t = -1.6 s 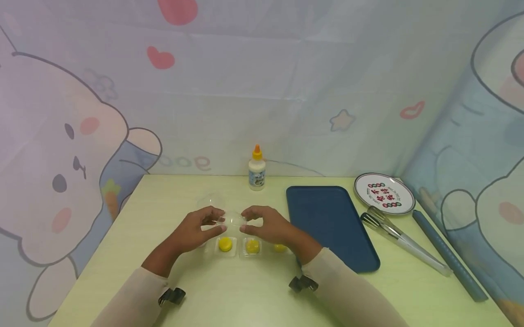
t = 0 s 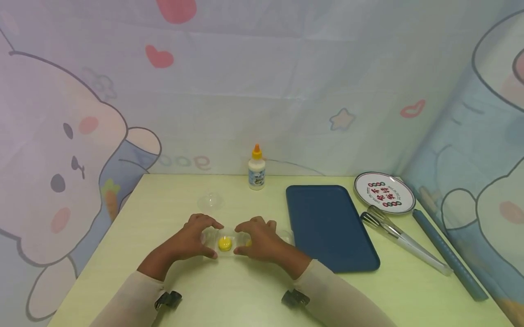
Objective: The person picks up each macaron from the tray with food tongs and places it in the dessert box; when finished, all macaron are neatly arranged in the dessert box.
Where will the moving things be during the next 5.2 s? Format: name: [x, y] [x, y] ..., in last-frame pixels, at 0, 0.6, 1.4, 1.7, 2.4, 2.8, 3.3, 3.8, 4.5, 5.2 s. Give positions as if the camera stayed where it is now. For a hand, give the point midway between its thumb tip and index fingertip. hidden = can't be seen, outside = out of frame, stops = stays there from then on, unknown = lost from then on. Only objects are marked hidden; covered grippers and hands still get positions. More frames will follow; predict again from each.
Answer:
left hand: [222, 238] [220, 240] [221, 235] [215, 224] [208, 202] [208, 200] [210, 197] [210, 197] [210, 198] [202, 194]
right hand: [235, 236] [235, 238] [234, 235] [234, 227] [230, 212] [224, 210] [221, 209] [217, 206] [215, 206] [221, 202]

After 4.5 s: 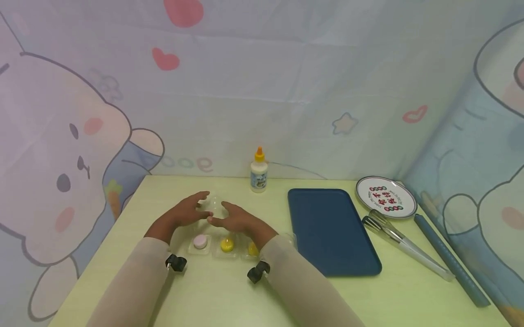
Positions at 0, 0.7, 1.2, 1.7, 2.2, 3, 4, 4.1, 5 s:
clear plastic dome lid: [213, 203] [213, 206] [210, 210] [206, 216] [201, 221] [200, 231] [200, 237] stops
left hand: [212, 199] [204, 195] [201, 206] [198, 213] [197, 219] [195, 226] [194, 233] [194, 234] [194, 237]
right hand: [217, 207] [223, 204] [223, 207] [218, 212] [213, 217] [209, 226] [208, 232] [208, 233] [208, 238]

